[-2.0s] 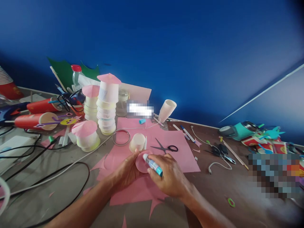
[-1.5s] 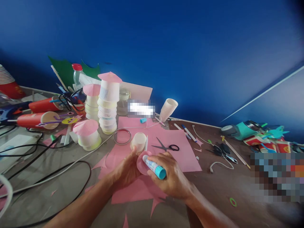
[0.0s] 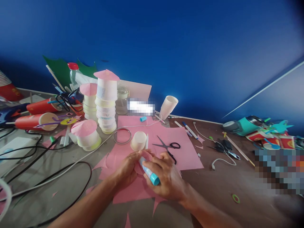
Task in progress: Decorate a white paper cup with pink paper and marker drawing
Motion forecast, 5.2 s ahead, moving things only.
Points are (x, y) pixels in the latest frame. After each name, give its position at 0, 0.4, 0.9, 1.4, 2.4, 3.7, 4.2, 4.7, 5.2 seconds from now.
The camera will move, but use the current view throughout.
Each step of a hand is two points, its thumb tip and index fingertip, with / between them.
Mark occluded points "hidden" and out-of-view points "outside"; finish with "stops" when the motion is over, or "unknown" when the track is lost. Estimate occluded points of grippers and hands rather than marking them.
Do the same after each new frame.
white and blue glue stick: (149, 171) (151, 168) (157, 164) (151, 167) (162, 157) (155, 162) (152, 166) (156, 156) (164, 144)
pink paper cone: (143, 164) (144, 160) (141, 157) (143, 161) (143, 157) (144, 161) (144, 160) (144, 159) hidden
left hand: (145, 152)/(151, 151) (142, 149)/(149, 150) (141, 147)/(147, 150) (143, 150)/(149, 152) (140, 147)/(144, 147) (144, 150)/(149, 148) (144, 149)/(150, 149) (140, 148)/(146, 147) unknown
right hand: (147, 172)/(142, 163) (149, 169)/(144, 160) (156, 167)/(151, 160) (148, 170)/(143, 162) (159, 158)/(157, 151) (151, 161)/(148, 154) (150, 165)/(146, 159) (154, 156)/(152, 152) (171, 141)/(162, 143)

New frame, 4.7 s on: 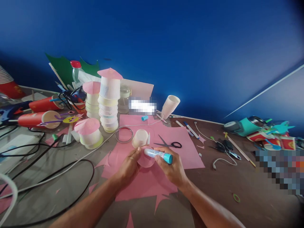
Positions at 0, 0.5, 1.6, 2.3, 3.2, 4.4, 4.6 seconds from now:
white and blue glue stick: (158, 155) (166, 143) (158, 149) (157, 152) (158, 153) (163, 154) (160, 171)
pink paper cone: (146, 158) hidden (142, 163) stops
right hand: (156, 155)/(154, 151) (173, 140)/(164, 142) (157, 158)/(157, 144) (158, 155)/(153, 151) (160, 155)/(157, 151) (161, 155)/(156, 158) (157, 178)/(154, 175)

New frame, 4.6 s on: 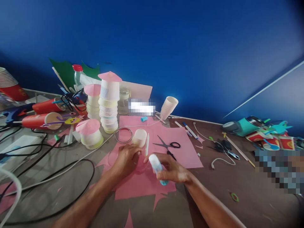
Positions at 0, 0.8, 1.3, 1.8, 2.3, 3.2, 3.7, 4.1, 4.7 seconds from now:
white and blue glue stick: (158, 169) (162, 165) (162, 156) (150, 156) (151, 160) (148, 162) (152, 159) (153, 160) (153, 163)
pink paper cone: (142, 163) (146, 164) (142, 156) (140, 154) (141, 155) (144, 152) (142, 151) (141, 152) (142, 154)
left hand: (137, 153)/(142, 155) (143, 148)/(146, 148) (145, 151)/(149, 149) (137, 141)/(146, 145) (137, 141)/(146, 148) (140, 144)/(145, 147) (140, 144)/(145, 143) (138, 143)/(144, 142) (140, 145)/(146, 147)
right hand: (155, 176)/(152, 173) (161, 174)/(160, 171) (160, 162)/(155, 157) (153, 160)/(150, 154) (150, 162)/(150, 158) (150, 162)/(143, 157) (154, 160)/(147, 154) (154, 160)/(150, 156) (153, 163)/(150, 159)

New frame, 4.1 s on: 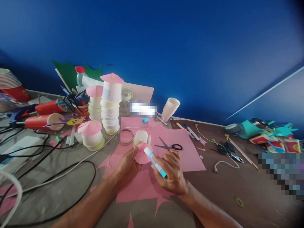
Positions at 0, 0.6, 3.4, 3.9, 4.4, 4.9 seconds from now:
white and blue glue stick: (155, 162) (155, 166) (160, 146) (158, 148) (155, 163) (149, 166)
pink paper cone: (143, 154) (143, 156) (148, 158) (148, 164) (144, 161) (144, 159)
left hand: (139, 145)/(145, 144) (141, 147)/(148, 149) (143, 152)/(144, 150) (149, 156)/(153, 151) (146, 151)/(149, 149) (142, 147)/(150, 148)
right hand: (156, 163)/(152, 158) (154, 166)/(152, 161) (157, 152)/(161, 140) (156, 156)/(155, 143) (156, 167)/(152, 157) (152, 167)/(145, 161)

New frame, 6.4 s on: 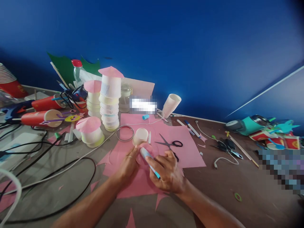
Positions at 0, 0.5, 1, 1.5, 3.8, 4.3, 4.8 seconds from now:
white and blue glue stick: (150, 163) (155, 162) (152, 162) (159, 156) (156, 158) (160, 153) (161, 142)
left hand: (141, 144)/(146, 145) (135, 140)/(148, 142) (142, 143)/(150, 145) (140, 142)/(146, 143) unknown
right hand: (152, 165)/(145, 157) (157, 163)/(149, 155) (155, 165)/(147, 157) (160, 159)/(154, 151) (157, 160)/(151, 152) (160, 156)/(156, 147) (156, 150)/(162, 136)

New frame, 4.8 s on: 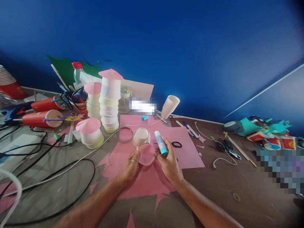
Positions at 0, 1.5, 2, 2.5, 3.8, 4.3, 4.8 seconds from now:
white and blue glue stick: (161, 143) (157, 157) (156, 157) (154, 158) (154, 159) (156, 156) (158, 154)
left hand: (141, 146)/(149, 145) (140, 146)/(141, 144) unknown
right hand: (156, 151)/(161, 137) (157, 160)/(152, 151) (157, 158)/(152, 150) (156, 159)/(150, 151) (156, 160)/(150, 152) (157, 157)/(152, 150) (159, 156)/(154, 149)

